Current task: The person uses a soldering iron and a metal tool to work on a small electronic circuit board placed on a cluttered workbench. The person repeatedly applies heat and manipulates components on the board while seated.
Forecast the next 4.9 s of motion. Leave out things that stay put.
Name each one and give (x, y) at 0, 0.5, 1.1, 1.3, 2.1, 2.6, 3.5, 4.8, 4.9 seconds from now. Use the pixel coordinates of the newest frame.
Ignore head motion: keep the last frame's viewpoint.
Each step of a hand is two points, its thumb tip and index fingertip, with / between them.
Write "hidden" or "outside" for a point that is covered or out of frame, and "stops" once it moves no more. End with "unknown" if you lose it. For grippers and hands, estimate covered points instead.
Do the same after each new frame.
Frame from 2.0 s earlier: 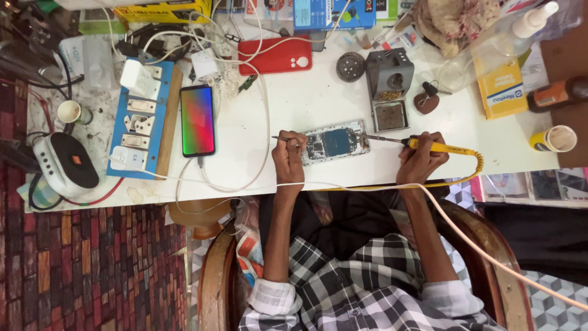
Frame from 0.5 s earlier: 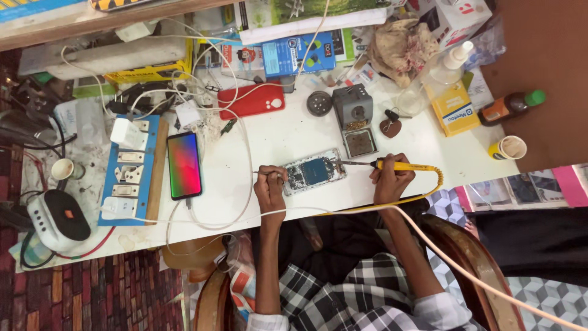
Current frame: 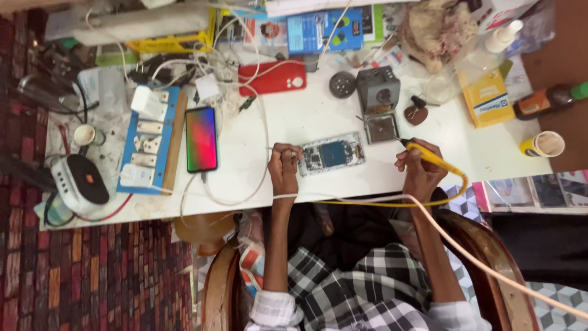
right hand: (418, 147)/(413, 144) (422, 146)/(413, 159) (419, 145)/(410, 156) stops

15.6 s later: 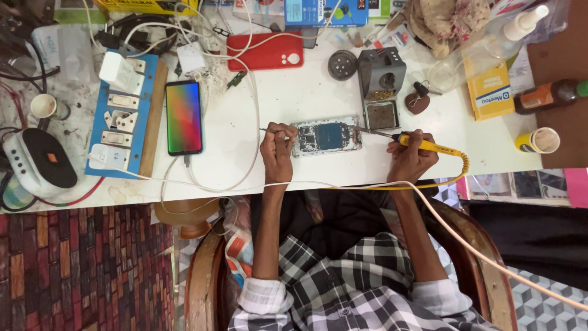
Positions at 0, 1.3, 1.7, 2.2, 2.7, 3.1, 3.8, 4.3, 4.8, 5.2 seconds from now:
yellow soldering iron: (414, 143) (414, 141) (414, 140) (417, 142) (417, 143) (414, 144) (409, 150) (397, 151) (413, 143) (414, 143)
right hand: (419, 128)/(407, 138) (418, 127)/(405, 137) (417, 128)/(406, 139) (420, 128)/(408, 138) (421, 131)/(410, 141) (418, 131)/(408, 140) (410, 138)/(406, 144) (396, 135)/(394, 143) (420, 131)/(409, 141) (419, 131)/(410, 142)

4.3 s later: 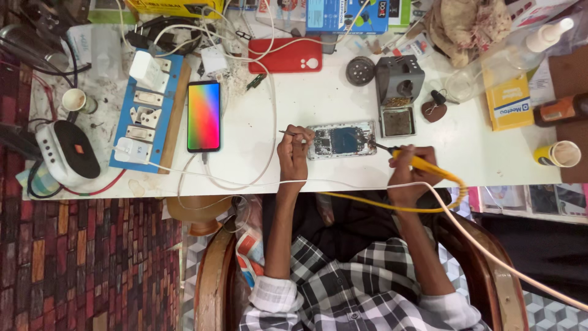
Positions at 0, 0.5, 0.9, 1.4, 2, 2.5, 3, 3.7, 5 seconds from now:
yellow soldering iron: (413, 161) (429, 153) (430, 153) (428, 155) (431, 151) (431, 149) (428, 149) (422, 129) (432, 158)
right hand: (413, 144)/(410, 153) (437, 141)/(425, 151) (436, 141)/(426, 152) (435, 141)/(425, 149) (437, 138)/(426, 146) (436, 136)/(425, 147) (430, 135)/(422, 147) (402, 117)/(410, 130) (436, 143)/(424, 157)

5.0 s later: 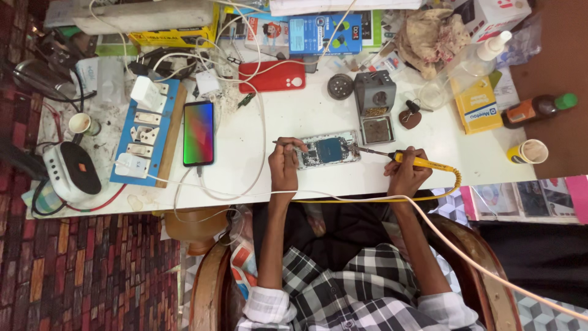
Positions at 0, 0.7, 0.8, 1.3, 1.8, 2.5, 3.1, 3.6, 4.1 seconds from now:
thin metal tool: (285, 143) (287, 140) (279, 142) (280, 142) (279, 141) (277, 142) (279, 146) (276, 148) (276, 152)

